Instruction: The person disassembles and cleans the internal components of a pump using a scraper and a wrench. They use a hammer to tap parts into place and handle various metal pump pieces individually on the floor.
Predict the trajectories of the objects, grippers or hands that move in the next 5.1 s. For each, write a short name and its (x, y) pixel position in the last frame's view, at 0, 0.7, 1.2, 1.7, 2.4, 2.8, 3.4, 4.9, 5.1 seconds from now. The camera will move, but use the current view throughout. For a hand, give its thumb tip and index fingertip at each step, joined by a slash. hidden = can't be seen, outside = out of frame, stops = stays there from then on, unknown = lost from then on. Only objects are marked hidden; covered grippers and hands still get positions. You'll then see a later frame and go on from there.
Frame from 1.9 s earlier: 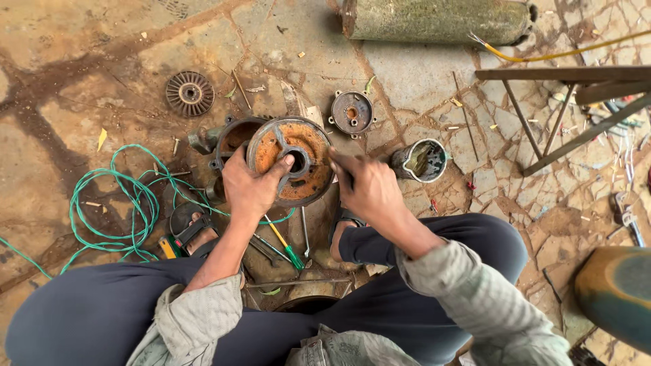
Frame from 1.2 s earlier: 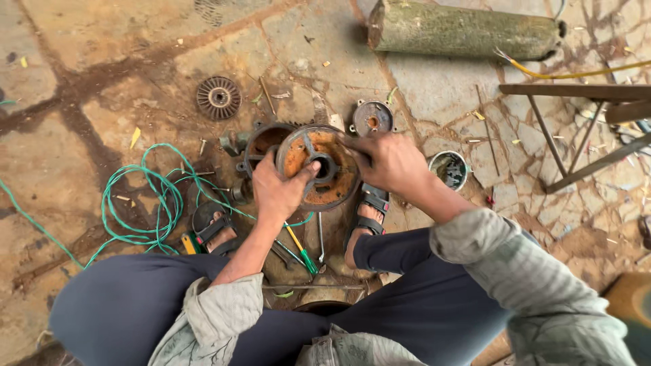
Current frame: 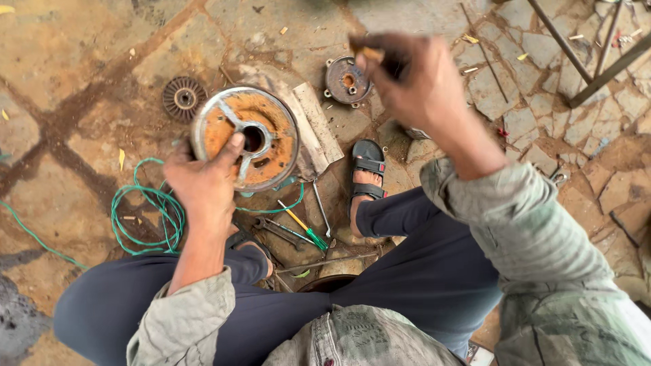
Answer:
rusty round pump plate: (246, 138) (250, 135) (253, 133) (255, 132) (261, 133) (258, 135) (256, 96) (282, 126) (284, 124)
orange-bladed scraper: (378, 58) (314, 144) (332, 120) (327, 127) (328, 129) (330, 129) (366, 77) (343, 109) (342, 110)
left hand: (239, 136)/(218, 131) (240, 136)/(226, 131) (242, 132)/(230, 129) (244, 133)/(233, 133) (252, 133)/(226, 116) (248, 133)/(228, 119) (230, 95)/(217, 108) (236, 132)/(257, 149) (240, 131)/(257, 154)
right hand: (367, 63)/(365, 43) (315, 150)/(312, 137) (317, 130)/(323, 127) (314, 134)/(319, 132) (322, 135)/(324, 130) (322, 132)/(323, 125) (351, 81)/(348, 88) (344, 118)/(346, 96) (343, 120)/(342, 99)

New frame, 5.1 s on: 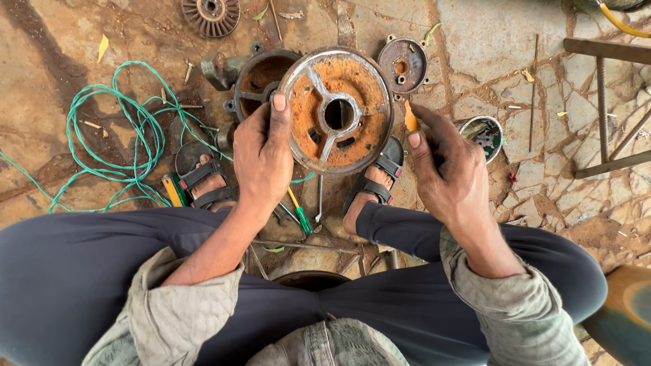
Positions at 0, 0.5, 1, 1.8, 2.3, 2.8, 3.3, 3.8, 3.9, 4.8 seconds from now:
orange-bladed scraper: (413, 121) (406, 118) (403, 119) (391, 144) (386, 146) (385, 142) (381, 144) (385, 146) (379, 145) (381, 150)
left hand: (281, 99)/(281, 131) (284, 99)/(284, 132) (285, 98)/(286, 127) (341, 97)/(295, 63) (333, 94)/(294, 60) (340, 87)/(297, 52) (339, 85)/(288, 50) (340, 92)/(293, 54) (337, 100)/(293, 60) (334, 95)/(290, 59)
right hand: (412, 135)/(416, 107) (406, 130)/(420, 105) (405, 131)/(413, 116) (390, 152)/(390, 120) (386, 148)/(384, 115) (385, 147)/(390, 108) (379, 155)/(385, 120) (385, 151)/(387, 122) (380, 138)/(384, 122) (380, 145)/(382, 130)

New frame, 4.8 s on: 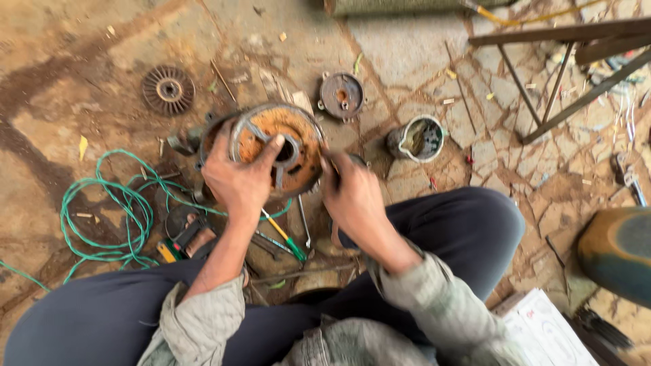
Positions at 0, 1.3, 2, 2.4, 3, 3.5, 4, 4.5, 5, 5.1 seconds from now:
orange-bladed scraper: (330, 168) (333, 170) (328, 153) (334, 160) (335, 143) (334, 138) (323, 124) (330, 125) (364, 106) (377, 89)
left hand: (280, 136)/(241, 118) (284, 131)/(241, 112) (282, 132)/(242, 117) (282, 132)/(242, 113) (286, 133)/(245, 115) (283, 134)/(242, 114) (285, 139)/(241, 120) (283, 139)/(247, 120) (277, 132)/(246, 120) (281, 134)/(252, 126)
right hand: (326, 164)/(326, 152) (331, 165)/(332, 153) (327, 151)/(329, 138) (332, 156)/(327, 140) (332, 139)/(324, 115) (336, 140)/(324, 118) (323, 128)/(312, 110) (326, 126)/(312, 112) (359, 109)/(347, 94) (373, 98)/(372, 76)

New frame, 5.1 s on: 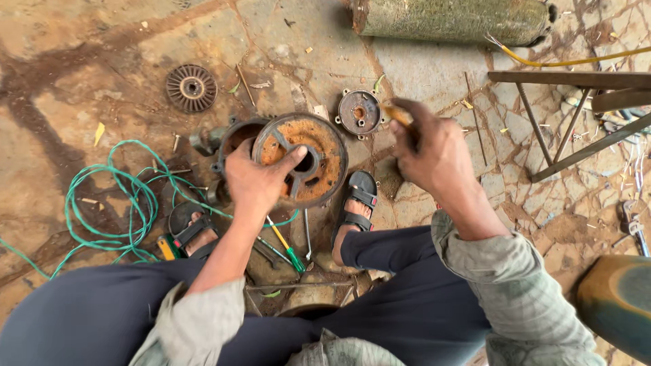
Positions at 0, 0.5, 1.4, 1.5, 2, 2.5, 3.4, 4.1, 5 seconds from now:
rusty round pump plate: (299, 160) (339, 152) (315, 173) (316, 173) (301, 183) (311, 162) (323, 152) (324, 161) (314, 169)
orange-bladed scraper: (401, 116) (444, 87) (408, 141) (401, 141) (394, 137) (377, 153) (370, 146) (370, 146) (361, 189)
left hand: (304, 149)/(275, 139) (339, 166)/(342, 158) (311, 165)/(288, 158) (311, 169)/(285, 161) (250, 189)/(247, 195) (252, 151)/(265, 186) (322, 195)/(317, 203) (325, 156)/(287, 155) (319, 156)/(277, 153)
right hand: (396, 124)/(397, 103) (443, 92)/(451, 81) (409, 151)/(412, 130) (404, 151)/(407, 132) (398, 148)/(405, 129) (378, 162)/(378, 143) (364, 157)/(368, 134) (359, 153)/(358, 135) (358, 206)/(357, 172)

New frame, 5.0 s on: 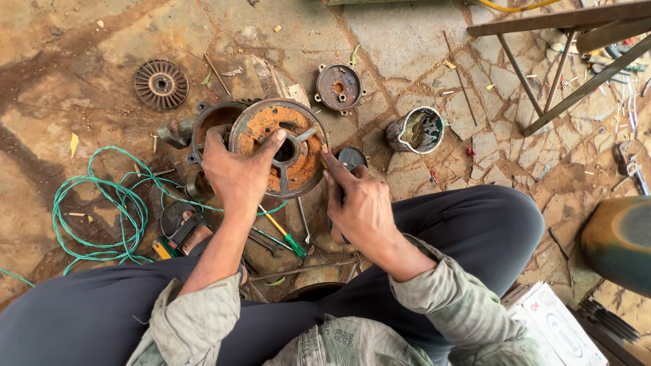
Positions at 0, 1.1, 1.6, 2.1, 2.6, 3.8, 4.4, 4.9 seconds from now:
orange-bladed scraper: (330, 163) (333, 168) (322, 154) (323, 154) (321, 156) (322, 137) (319, 125) (305, 110)
left hand: (283, 133)/(240, 135) (284, 131)/(234, 127) (277, 134)/(235, 130) (278, 134)/(237, 129) (276, 134)/(235, 127) (271, 131)/(231, 122) (273, 137)/(231, 127) (275, 136)/(236, 125)
right hand: (329, 180)/(323, 145) (331, 167)/(331, 147) (326, 159)/(322, 135) (327, 159)/(323, 132) (324, 158)/(321, 136) (329, 143)/(305, 115) (333, 150)/(299, 112) (321, 118)/(292, 106)

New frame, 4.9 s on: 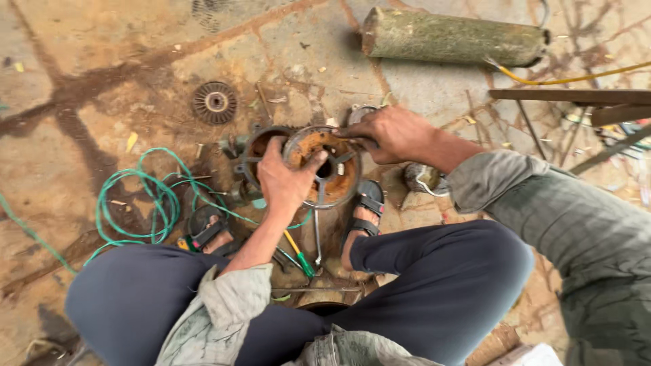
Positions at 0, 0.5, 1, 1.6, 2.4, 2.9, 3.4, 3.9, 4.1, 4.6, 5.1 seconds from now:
orange-bladed scraper: (351, 137) (364, 138) (360, 136) (361, 148) (365, 171) (360, 167) (363, 170) (360, 157) (371, 167) (393, 107) (403, 152)
right hand: (364, 145)/(340, 133) (374, 138)/(341, 136) (383, 135)/(344, 137) (365, 156)/(344, 140) (357, 179)/(359, 168) (361, 174)/(356, 155) (360, 169)/(355, 152) (355, 160)/(350, 145) (361, 163)/(356, 148) (380, 107)/(375, 90) (408, 139)/(397, 154)

